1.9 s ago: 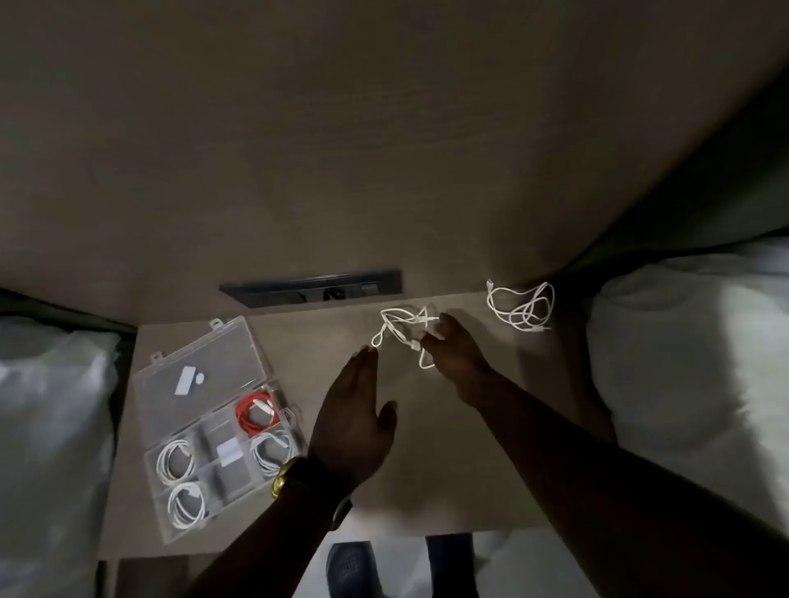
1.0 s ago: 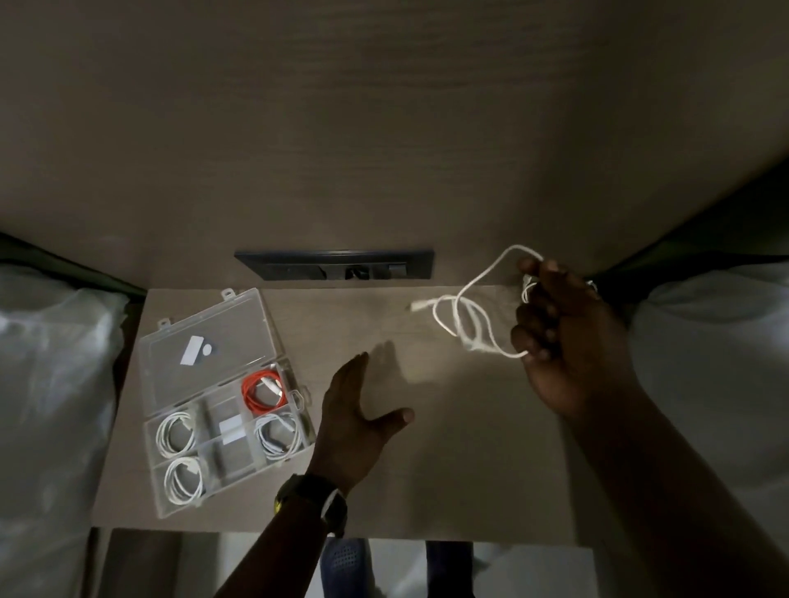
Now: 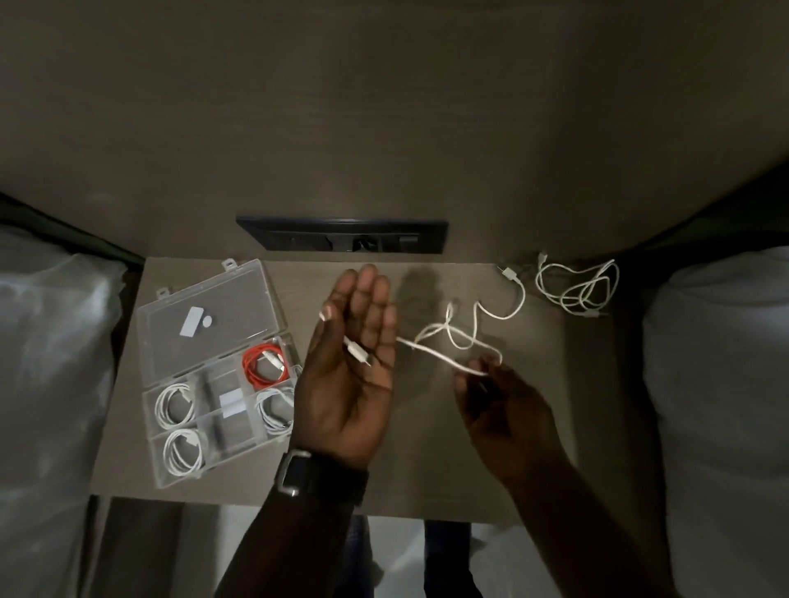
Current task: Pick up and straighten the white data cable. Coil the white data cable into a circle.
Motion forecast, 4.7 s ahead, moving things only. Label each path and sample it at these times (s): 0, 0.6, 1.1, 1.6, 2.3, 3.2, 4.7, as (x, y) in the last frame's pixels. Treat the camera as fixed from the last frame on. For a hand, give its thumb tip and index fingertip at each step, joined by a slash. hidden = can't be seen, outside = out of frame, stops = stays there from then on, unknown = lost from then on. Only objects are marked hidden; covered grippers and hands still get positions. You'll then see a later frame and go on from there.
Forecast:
white data cable: (449, 333) (458, 323) (404, 368) (412, 367) (423, 383) (408, 394) (410, 402)
left hand: (344, 305)/(365, 276) (432, 384)/(433, 430) (327, 320)/(355, 324) (404, 347)/(430, 409) (416, 344)/(433, 408) (387, 350)/(419, 393) (402, 452)/(407, 424)
right hand: (483, 362)/(481, 357) (437, 352)/(457, 410) (422, 394)/(418, 412) (417, 362)/(412, 363) (424, 357)/(430, 359) (424, 358)/(418, 357) (434, 395)/(433, 396)

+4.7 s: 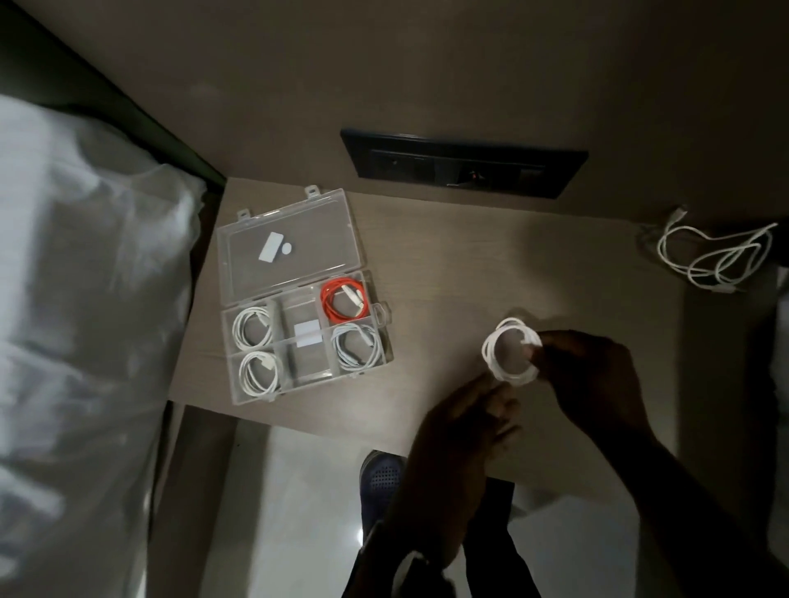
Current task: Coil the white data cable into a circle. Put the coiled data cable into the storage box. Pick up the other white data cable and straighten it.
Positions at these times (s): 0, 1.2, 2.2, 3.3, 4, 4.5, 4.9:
white data cable: (510, 351) (289, 372) (291, 377) (311, 362) stops
white data cable: (715, 255) (715, 255) (715, 255) (600, 261) (550, 383) (603, 323) (597, 281)
left hand: (498, 403)/(503, 375) (298, 398)/(283, 348) (282, 389)/(296, 358) (504, 329)/(519, 306) (480, 269)/(515, 274) (512, 321)/(508, 338) (567, 352)/(557, 391)
right hand: (527, 350)/(523, 351) (298, 358)/(301, 356) (299, 373)/(290, 354) (574, 297)/(558, 274) (543, 381)/(540, 373) (630, 309)/(613, 304) (634, 275)/(627, 270)

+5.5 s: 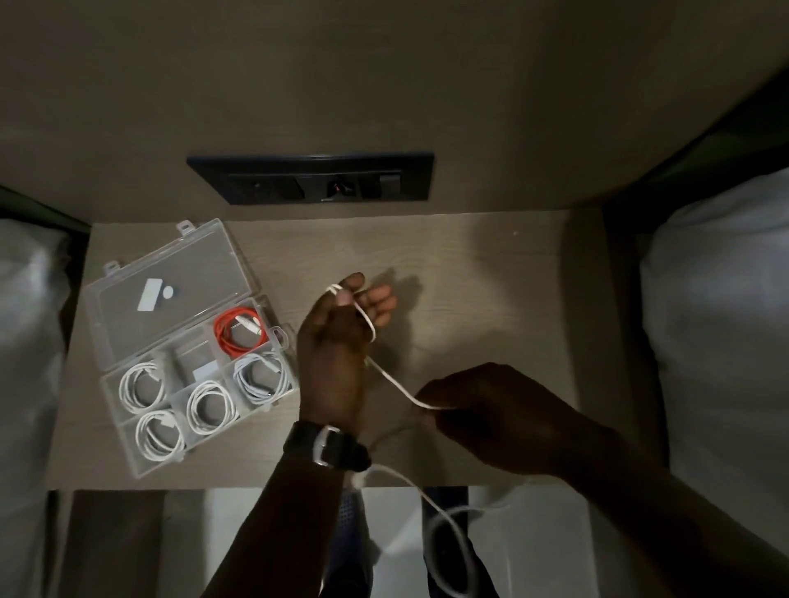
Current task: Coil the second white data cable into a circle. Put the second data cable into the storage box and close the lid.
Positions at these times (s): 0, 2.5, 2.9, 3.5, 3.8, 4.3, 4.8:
white data cable: (388, 376) (267, 368) (229, 386) (102, 388) (3, 381) (27, 404) (10, 405)
right hand: (426, 411)/(413, 409) (336, 396)/(326, 359) (343, 381)/(324, 360) (273, 337)/(259, 323) (192, 319)/(178, 310) (208, 358)/(190, 357) (179, 369)/(193, 361)

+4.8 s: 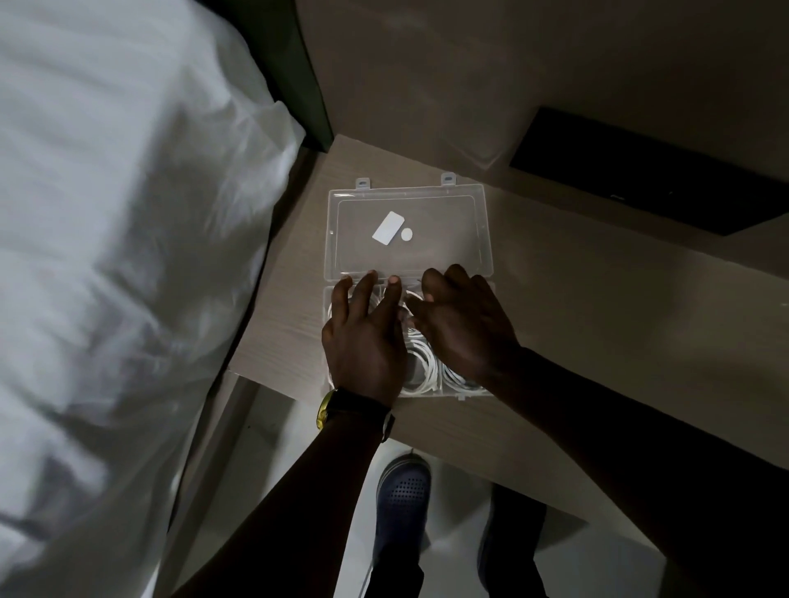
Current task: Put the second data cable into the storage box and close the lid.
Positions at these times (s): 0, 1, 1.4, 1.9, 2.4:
white data cable: (409, 314) (425, 336) stops
clear plastic storage box with hinged lid: (411, 286) (411, 286) (420, 286) (434, 357) (439, 367)
left hand: (394, 314)/(393, 282) (414, 306)/(389, 285) (378, 288)/(337, 254) (317, 304)/(344, 313) (412, 471)/(385, 348)
right hand: (414, 317)/(418, 313) (444, 309)/(449, 315) (484, 249)/(502, 223) (550, 244)/(510, 274) (493, 441)/(496, 330)

